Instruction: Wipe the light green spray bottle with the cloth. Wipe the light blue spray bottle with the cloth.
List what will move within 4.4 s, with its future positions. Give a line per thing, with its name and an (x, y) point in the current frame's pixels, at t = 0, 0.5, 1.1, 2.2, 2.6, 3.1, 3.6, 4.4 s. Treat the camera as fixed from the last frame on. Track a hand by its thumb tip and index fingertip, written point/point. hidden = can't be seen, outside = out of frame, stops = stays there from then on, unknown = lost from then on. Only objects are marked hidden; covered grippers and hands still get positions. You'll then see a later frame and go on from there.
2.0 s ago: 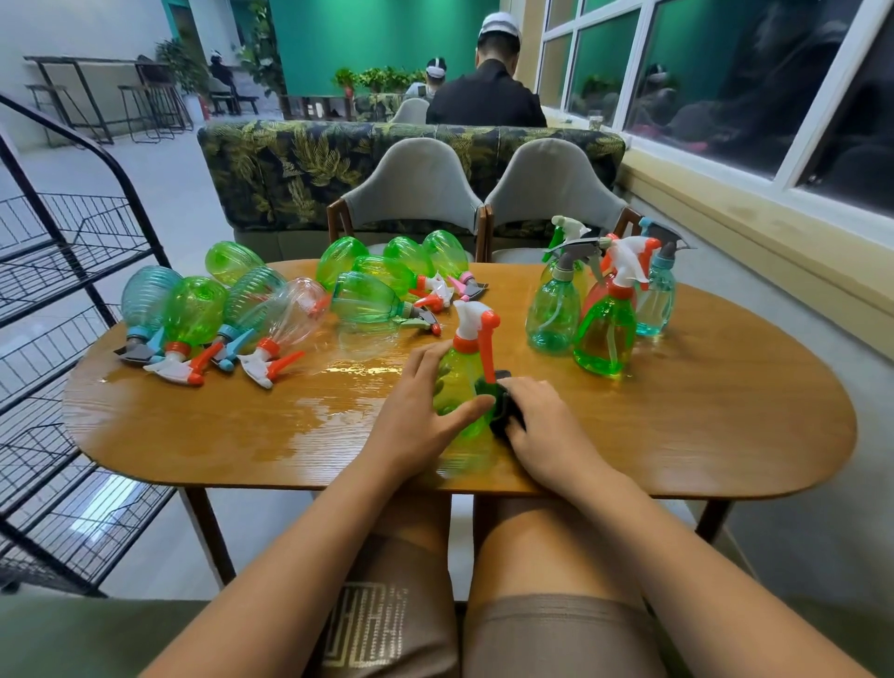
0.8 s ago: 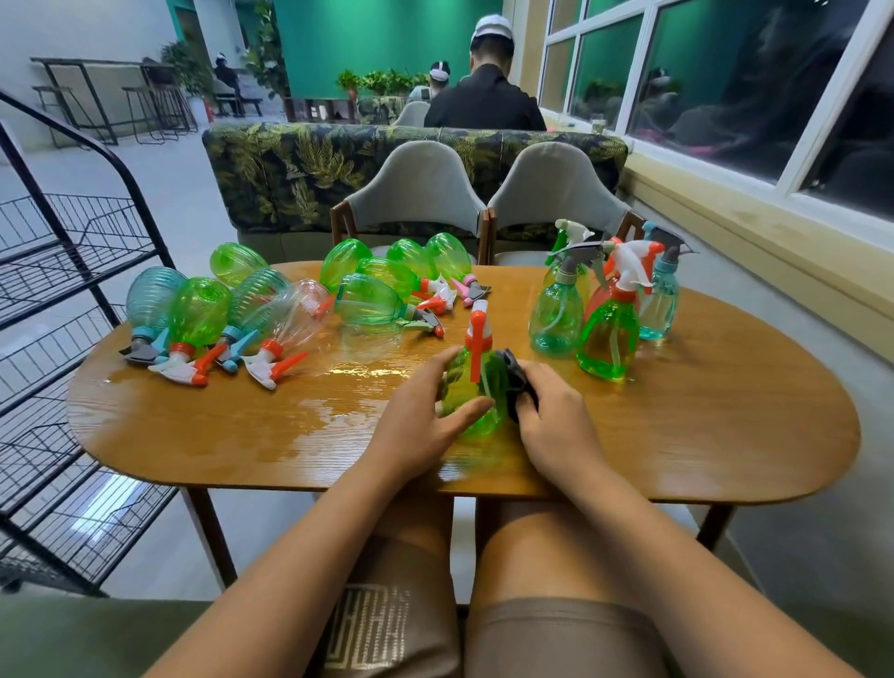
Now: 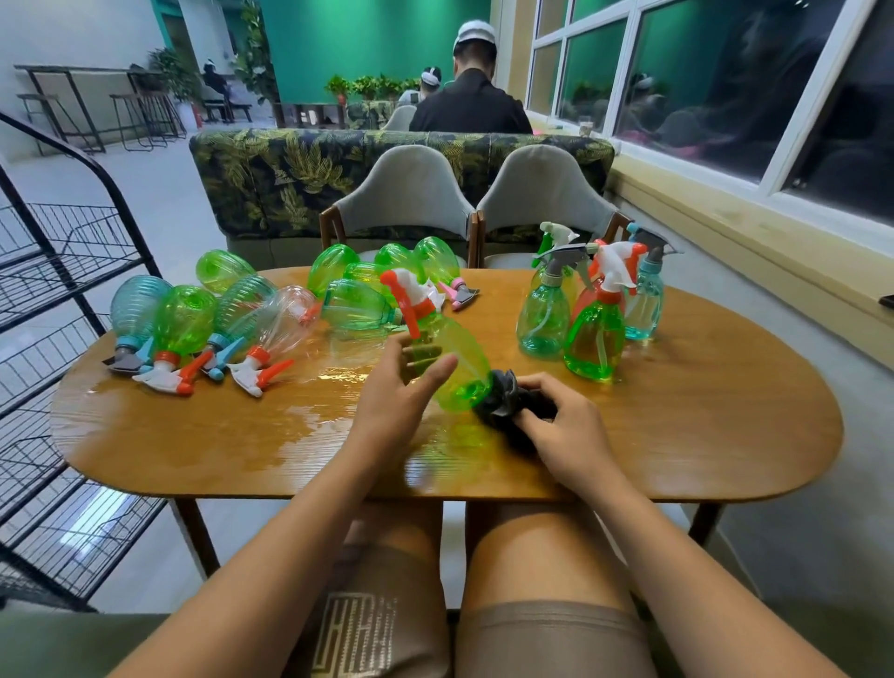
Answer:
light green spray bottle with white and orange sprayer: (450, 352) (481, 350) (466, 350) (523, 329) (543, 320) stops
dark gray cloth: (508, 401) (540, 403) (539, 389) (522, 402) stops
pale blue-green ribbed spray bottle with gray sprayer: (363, 308) (363, 308) (363, 308) (363, 308) (363, 308) (363, 308) (365, 308) (404, 352)
left hand: (457, 355)/(435, 338) (494, 354)/(490, 337) (478, 353)/(468, 339) (545, 337)/(523, 301) (565, 334)/(530, 300) (461, 338)/(458, 297) (379, 336)/(396, 287) (433, 367)/(443, 348)
right hand: (509, 411)/(505, 390) (515, 407)/(520, 383) (517, 402)/(524, 384) (524, 406)/(523, 391) (528, 410)/(519, 391) (523, 408)/(517, 385) stops

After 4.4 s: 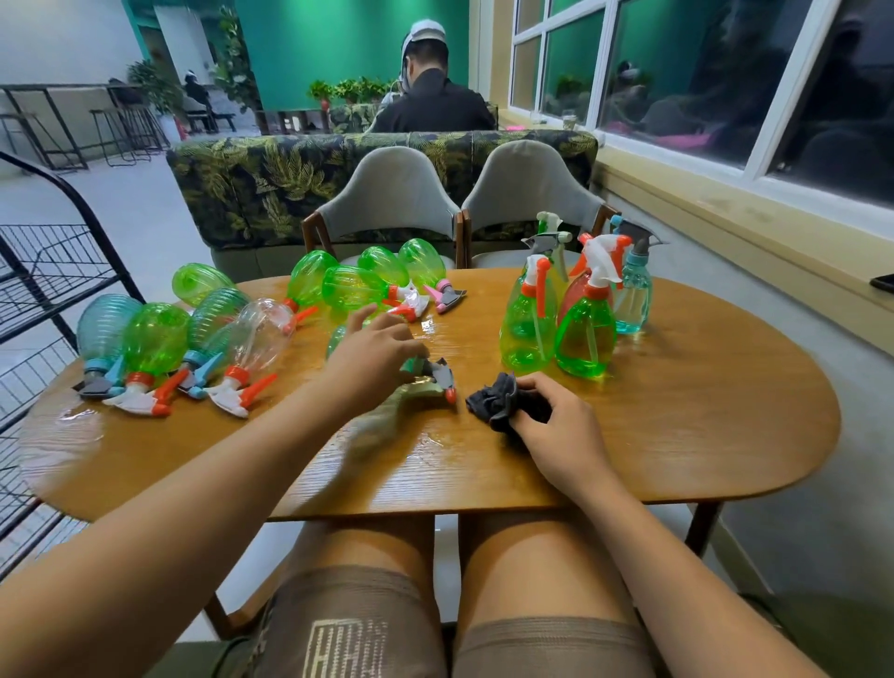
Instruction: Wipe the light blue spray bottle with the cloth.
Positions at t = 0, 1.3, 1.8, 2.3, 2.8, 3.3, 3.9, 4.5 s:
dark gray cloth: (504, 403) (439, 392) (428, 388) (429, 365) (352, 400) (367, 408) (383, 423) (384, 446)
pale blue-green ribbed spray bottle with gray sprayer: (384, 361) (389, 367) (385, 345) (358, 349) (275, 392) (261, 411) (266, 409) (271, 407)
left hand: (418, 374)/(428, 353) (407, 370)/(374, 328) (410, 359)/(389, 319) (396, 377)/(382, 337) (337, 402)/(316, 353) (324, 404)/(302, 357) (320, 398)/(295, 356) (319, 395)/(297, 356)
right hand: (508, 409)/(503, 389) (456, 408)/(446, 378) (455, 401)/(435, 376) (452, 378)/(439, 356) (386, 407)/(362, 371) (405, 411)/(382, 385) (410, 433)/(402, 413) (419, 458)/(403, 451)

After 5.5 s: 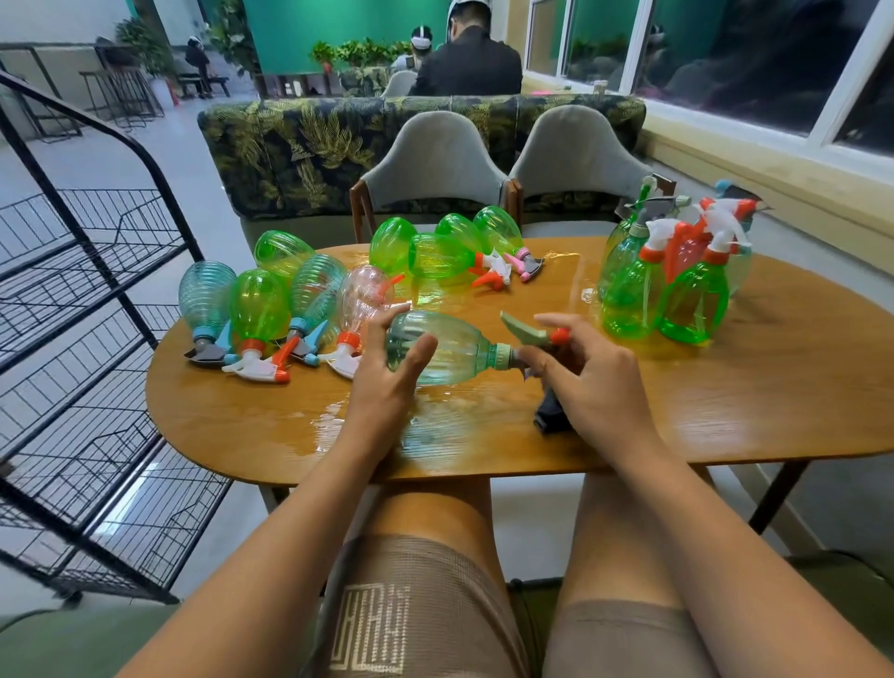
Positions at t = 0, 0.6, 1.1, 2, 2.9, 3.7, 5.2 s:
dark gray cloth: (550, 411) (550, 411) (562, 398) (507, 394) (515, 375) (511, 404) (558, 412)
pale blue-green ribbed spray bottle with gray sprayer: (451, 351) (450, 354) (453, 366) (464, 375) (467, 372) (470, 375) (473, 363)
left hand: (431, 335)/(409, 305) (433, 335)/(407, 313) (435, 335)/(410, 316) (456, 346)/(428, 326) (458, 342)/(432, 330) (458, 345)/(431, 338) (470, 344)/(454, 309)
right hand: (527, 349)/(538, 315) (548, 341)/(575, 325) (550, 402)/(548, 364) (522, 387)/(509, 374) (531, 358)/(507, 342) (530, 397)/(518, 364) (580, 393)/(560, 372)

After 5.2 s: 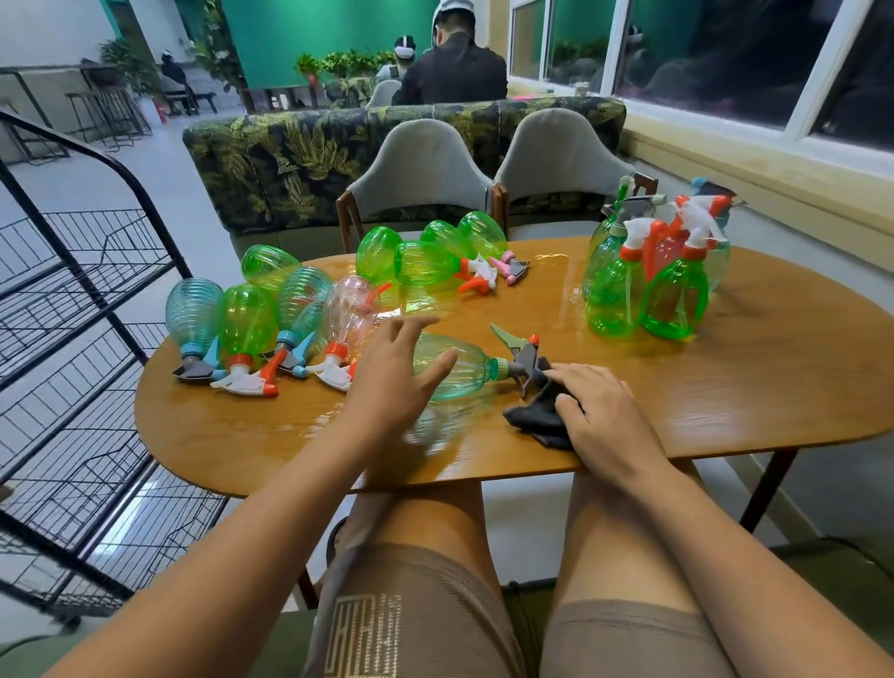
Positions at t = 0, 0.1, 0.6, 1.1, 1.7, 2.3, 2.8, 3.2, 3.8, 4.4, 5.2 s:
dark gray cloth: (543, 412) (543, 411) (555, 407) (547, 405) (502, 345) (500, 373) (495, 407) (502, 349) (505, 371) (506, 384) (506, 371)
pale blue-green ribbed spray bottle with gray sprayer: (458, 368) (460, 366) (462, 363) (471, 338) (462, 360) (461, 360) (460, 364) (463, 363) (465, 368) stops
left hand: (454, 349)/(438, 315) (457, 344)/(456, 314) (458, 389)/(474, 320) (493, 370)/(453, 316) (496, 393)/(453, 342) (487, 395)/(457, 327) (468, 358)/(445, 331) (474, 361)/(455, 329) stops
right hand: (564, 392)/(545, 373) (564, 393)/(546, 369) (579, 423)/(562, 368) (569, 420)/(562, 388) (498, 354)/(517, 326) (511, 379)/(502, 352) (486, 418)/(497, 393) (495, 367)/(516, 334) (517, 380)/(502, 343) (510, 383)/(504, 345) (513, 374)/(512, 356)

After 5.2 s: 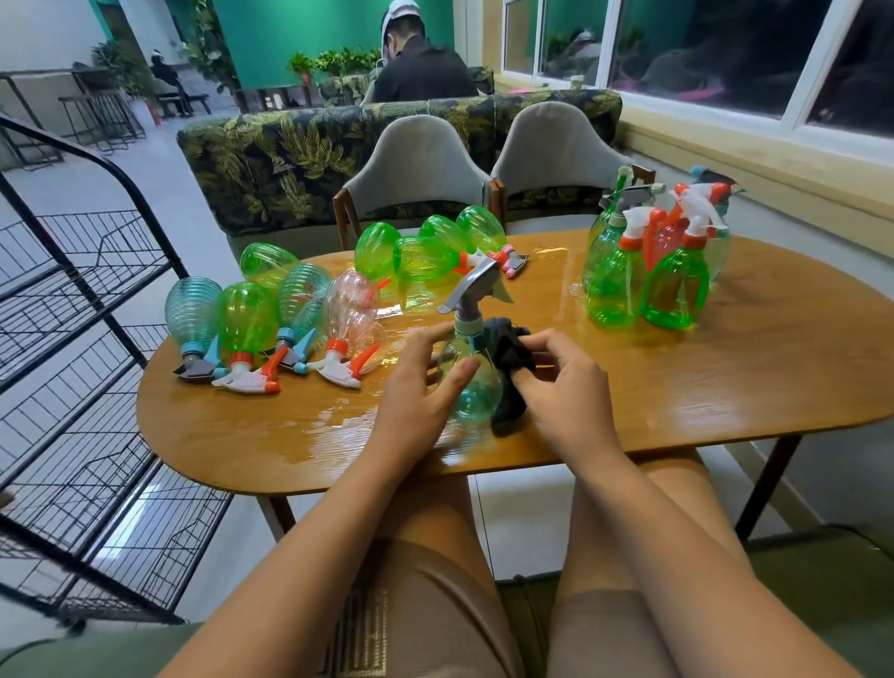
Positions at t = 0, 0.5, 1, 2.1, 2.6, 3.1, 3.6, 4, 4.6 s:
dark gray cloth: (507, 363) (507, 385) (503, 347) (510, 393) (516, 365) (521, 391) (514, 347) (515, 361) (518, 382)
left hand: (475, 361)/(461, 326) (456, 352)/(446, 316) (478, 359)/(459, 323) (475, 359)/(455, 320) (479, 366)/(464, 320) (477, 361)/(461, 323) (486, 367)/(463, 319) (486, 369)/(465, 324) (492, 372)/(460, 325)
right hand: (514, 366)/(513, 348) (518, 394)/(509, 378) (505, 345)/(503, 319) (513, 378)/(512, 378) (504, 346)/(504, 311) (517, 387)/(511, 377) (511, 341)/(499, 308) (520, 365)/(513, 348) (521, 377)/(514, 368)

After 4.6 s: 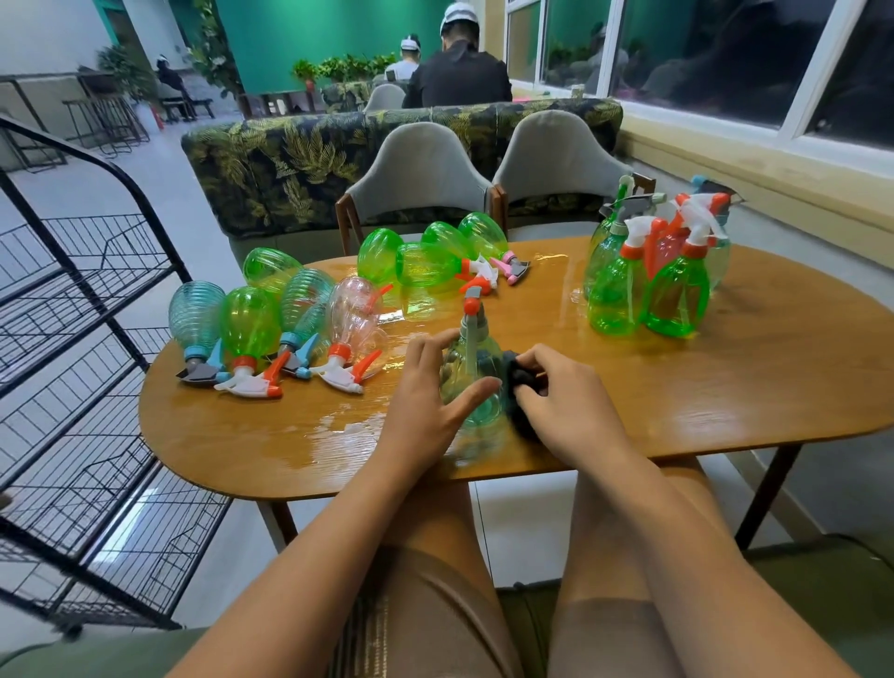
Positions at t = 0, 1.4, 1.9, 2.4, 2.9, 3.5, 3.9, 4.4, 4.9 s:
dark gray cloth: (520, 389) (509, 356) (512, 379) (513, 387) (511, 362) (515, 397) (508, 361) (509, 393) (521, 392)
pale blue-green ribbed spray bottle with gray sprayer: (474, 368) (471, 371) (473, 368) (474, 369) (474, 366) (471, 367) (470, 368) (470, 368) (445, 334)
left hand: (495, 379)/(463, 332) (489, 376)/(465, 337) (477, 375)/(458, 319) (487, 374)/(463, 328) (479, 369)/(460, 328) (493, 379)/(462, 330) (492, 376)/(465, 331) (480, 373)/(453, 325) (470, 354)/(425, 305)
right hand: (523, 384)/(516, 375) (509, 351)/(501, 326) (519, 377)/(508, 359) (523, 381)/(510, 361) (508, 361)/(502, 333) (519, 393)/(512, 380) (506, 352)/(499, 321) (516, 404)/(509, 390) (529, 382)/(530, 367)

